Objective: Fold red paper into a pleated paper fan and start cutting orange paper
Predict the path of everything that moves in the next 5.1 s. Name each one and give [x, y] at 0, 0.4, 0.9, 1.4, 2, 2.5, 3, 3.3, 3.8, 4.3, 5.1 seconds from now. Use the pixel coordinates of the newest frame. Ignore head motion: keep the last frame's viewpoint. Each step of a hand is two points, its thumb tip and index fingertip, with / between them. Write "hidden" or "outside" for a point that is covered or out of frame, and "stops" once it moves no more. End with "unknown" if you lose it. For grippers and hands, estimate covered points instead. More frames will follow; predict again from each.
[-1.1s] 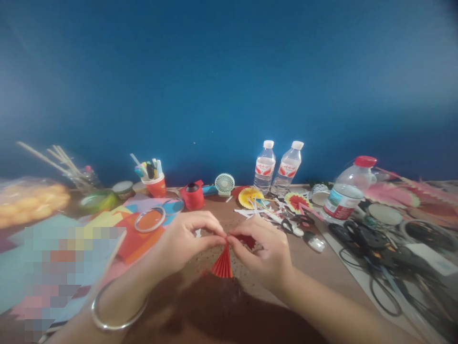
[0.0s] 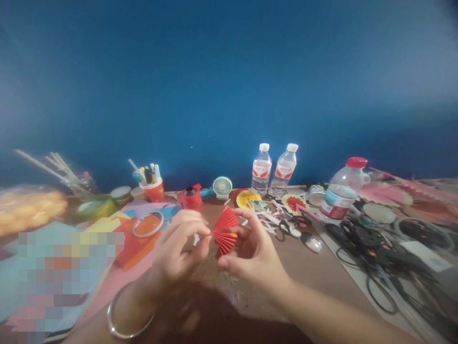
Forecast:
red pleated paper fan: [225, 231] [232, 222] [228, 221] [229, 225] [226, 226] [227, 230] [227, 233] [227, 233] [226, 236] [228, 240] [230, 241]
left hand: [204, 236]/[208, 237] [216, 235]/[215, 235] [227, 231]/[220, 224] [228, 236]/[226, 229] [228, 237]/[228, 229] [230, 242]/[230, 241] [227, 245]/[226, 251] [227, 244]/[224, 254] [218, 245]/[224, 244] [223, 246]/[225, 250] [228, 247]/[226, 252]
right hand: [219, 261]/[232, 215] [233, 232]/[240, 213] [232, 228]/[233, 225] [232, 230]/[231, 225] [227, 237]/[229, 222] [226, 240]/[233, 234] [224, 244]/[232, 238] [225, 243]/[232, 238] [223, 252]/[225, 229] [223, 256]/[227, 239] [226, 252]/[232, 243]

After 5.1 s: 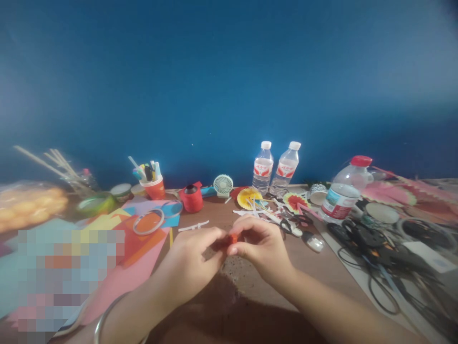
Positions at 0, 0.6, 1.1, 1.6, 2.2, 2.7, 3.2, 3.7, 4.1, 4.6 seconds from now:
red pleated paper fan: [231, 240] [232, 238] [232, 233] [232, 235] [230, 243] [232, 249] [231, 246] [231, 243] [231, 247] [229, 222]
left hand: [229, 246]/[227, 251] [228, 245]/[226, 253] [217, 238]/[224, 236] [220, 242]/[223, 229] [217, 246]/[220, 245] [222, 253]/[231, 249] [220, 253]/[223, 248] [220, 253]/[223, 238] [216, 250]/[216, 255] [218, 230]/[222, 227]
right hand: [227, 251]/[233, 241] [228, 245]/[235, 239] [236, 240]/[238, 232] [239, 241]/[242, 236] [240, 249]/[242, 243] [236, 255]/[235, 249] [236, 254]/[237, 248] [239, 248]/[241, 244] [237, 252]/[238, 247] [233, 232]/[233, 211]

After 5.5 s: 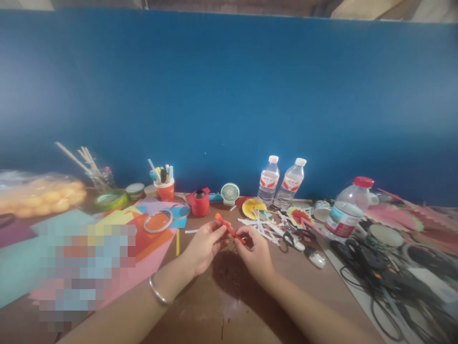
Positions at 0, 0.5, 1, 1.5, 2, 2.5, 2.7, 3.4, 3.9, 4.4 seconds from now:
red pleated paper fan: [230, 229] [230, 233] [228, 240] [230, 241] [229, 243] [231, 247] [231, 249] [233, 243] stops
left hand: [229, 227]/[228, 226] [229, 229]/[227, 226] [231, 233]/[229, 227] [232, 238]/[229, 232] [232, 238]/[226, 221] [228, 236]/[234, 234] [229, 239]/[236, 239] [229, 238]/[231, 240] [228, 238]/[231, 243] [228, 240]/[230, 245]
right hand: [238, 240]/[237, 237] [236, 246]/[237, 241] [236, 242]/[234, 240] [236, 240]/[235, 240] [234, 242]/[233, 239] [235, 240]/[233, 241] [233, 239]/[232, 244] [235, 242]/[235, 251] [237, 244]/[235, 250] [239, 244]/[235, 246]

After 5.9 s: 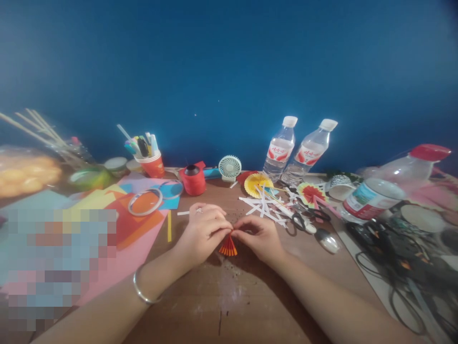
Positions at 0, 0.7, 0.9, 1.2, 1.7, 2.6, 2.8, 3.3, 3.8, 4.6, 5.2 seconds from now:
red pleated paper fan: [229, 242] [231, 234] [228, 230] [229, 223] [233, 221] [232, 224] [234, 226] [234, 227] [234, 229] [231, 221] [228, 224]
left hand: [227, 227]/[232, 233] [226, 235]/[233, 221] [236, 247]/[232, 219] [226, 231]/[229, 216] [225, 226]/[228, 222] [221, 225]/[226, 225] [220, 226]/[225, 223] [221, 228]/[222, 225] [222, 227]/[222, 224] [223, 229]/[223, 214] [223, 230]/[227, 219]
right hand: [233, 233]/[235, 231] [238, 227]/[234, 224] [238, 226]/[237, 223] [240, 223]/[241, 220] [241, 222]/[243, 219] [241, 227]/[241, 226] [234, 235]/[236, 224] [235, 235]/[237, 226] [239, 233]/[241, 237] [235, 232]/[236, 221] [238, 223]/[234, 221]

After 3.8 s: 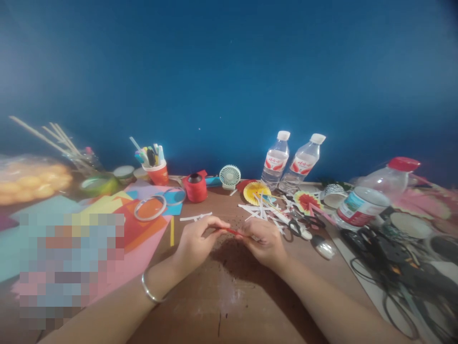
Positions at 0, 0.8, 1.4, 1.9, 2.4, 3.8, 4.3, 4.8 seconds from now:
red pleated paper fan: [234, 232] [231, 225] [229, 228] [225, 228] [225, 234] stops
left hand: [223, 231]/[223, 228] [224, 233]/[224, 218] [224, 234]/[228, 224] [223, 230]/[225, 221] [181, 196]/[189, 184] unknown
right hand: [238, 236]/[240, 240] [235, 236]/[236, 226] [237, 228]/[234, 226] [236, 232]/[231, 231] [236, 227]/[232, 227] stops

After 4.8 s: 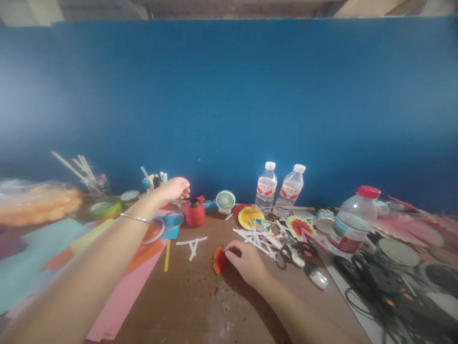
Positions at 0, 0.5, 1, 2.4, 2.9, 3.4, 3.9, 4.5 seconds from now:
right hand: [230, 253]/[226, 255] [230, 254]/[225, 256] [230, 255]/[226, 257] [230, 254]/[226, 256] [229, 254]/[225, 256] [232, 242]/[223, 231] [213, 293]/[210, 303] [251, 266]/[243, 260]

